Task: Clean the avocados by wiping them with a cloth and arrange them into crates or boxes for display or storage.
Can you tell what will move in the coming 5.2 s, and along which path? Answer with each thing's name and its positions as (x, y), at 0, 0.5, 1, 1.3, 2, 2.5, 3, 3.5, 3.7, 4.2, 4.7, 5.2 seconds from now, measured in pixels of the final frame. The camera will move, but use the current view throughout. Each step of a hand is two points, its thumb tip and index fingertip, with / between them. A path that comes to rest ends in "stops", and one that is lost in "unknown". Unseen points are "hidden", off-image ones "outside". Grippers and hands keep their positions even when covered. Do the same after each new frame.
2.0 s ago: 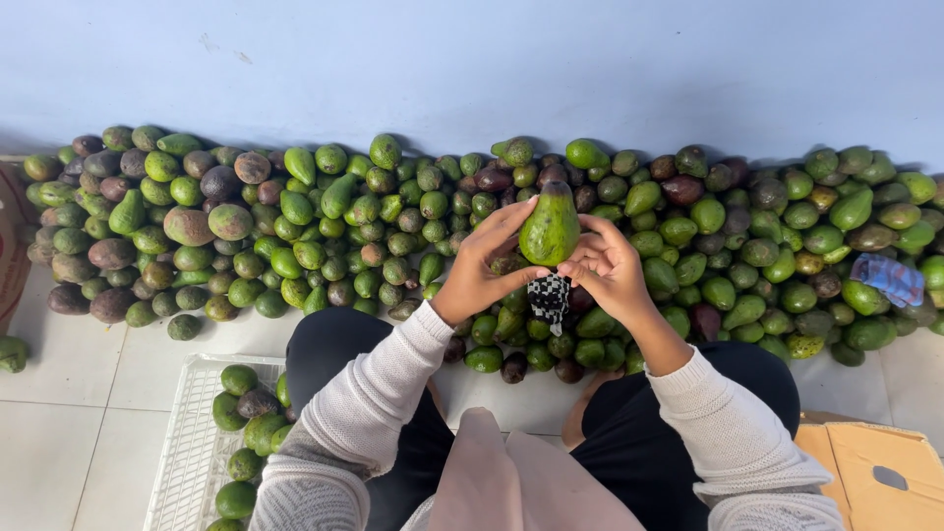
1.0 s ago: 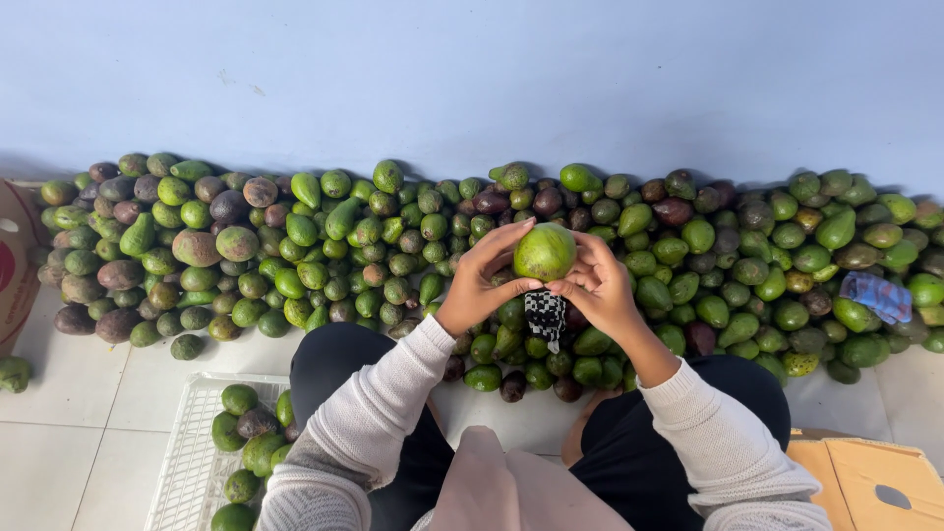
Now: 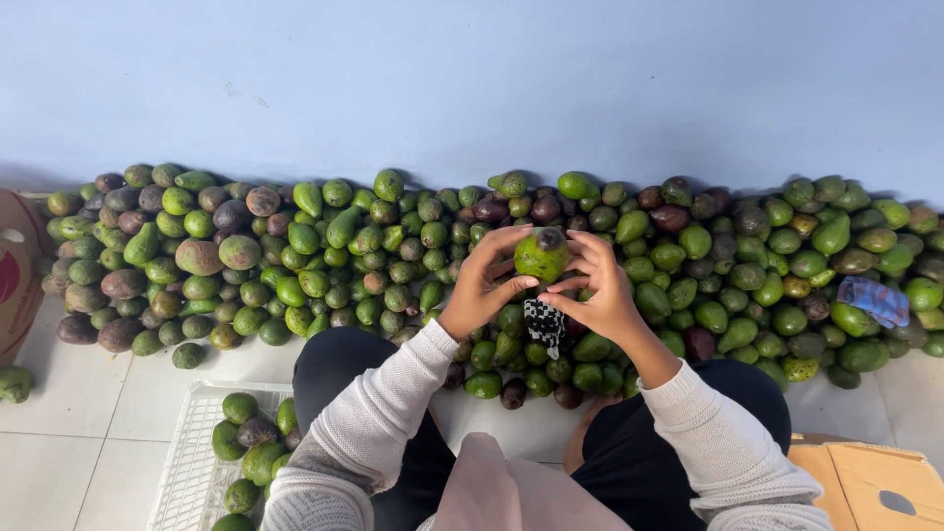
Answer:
pear-shaped green avocado with dark tip: (541, 255) (546, 267) (546, 270) (542, 267) (533, 268) (536, 266) (536, 261) (553, 261) (577, 256) (798, 322) (826, 520) (749, 496)
left hand: (536, 276)/(530, 226) (543, 293)/(544, 239) (542, 297)/(548, 246) (541, 301)/(543, 244) (539, 293)/(533, 229) (525, 267)/(527, 240) (521, 264)/(522, 231) (532, 272)/(533, 240) (534, 275)/(540, 244) (535, 297)/(548, 275) (485, 355)/(499, 330) (487, 356)/(498, 330)
right hand: (545, 296)/(570, 232) (553, 286)/(578, 235) (559, 286)/(576, 240) (552, 296)/(561, 249) (544, 286)/(550, 249) (546, 284)/(548, 246) (551, 291)/(551, 235) (543, 296)/(559, 238) (567, 285)/(596, 230) (795, 353)/(839, 312) outside/(847, 524) (740, 511)/(743, 510)

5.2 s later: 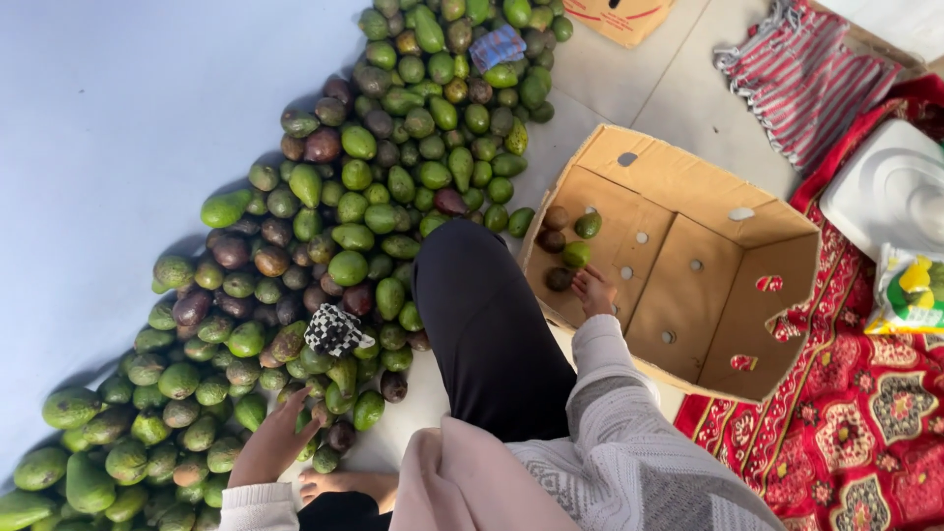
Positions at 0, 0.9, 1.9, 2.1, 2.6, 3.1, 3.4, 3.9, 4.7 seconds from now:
round glossy green avocado: (348, 267) (348, 267) (322, 276) (316, 278) (189, 348) (135, 406) (134, 410) (134, 409) (119, 416)
left hand: (321, 419)/(311, 386) (273, 408)/(246, 381) (259, 410)/(225, 388) (252, 411)/(221, 389) (210, 398)/(141, 364) (204, 396)/(111, 380) (206, 406)/(106, 388) (191, 412)/(99, 394) (186, 413)/(88, 396)
right hand: (581, 269)/(584, 264) (342, 101)/(331, 82) (369, 273)/(335, 269) (335, 290)/(309, 267) (232, 352)/(168, 315) (204, 397)/(132, 360) (206, 389)/(136, 353) (220, 396)/(141, 341) (200, 394)/(137, 354)

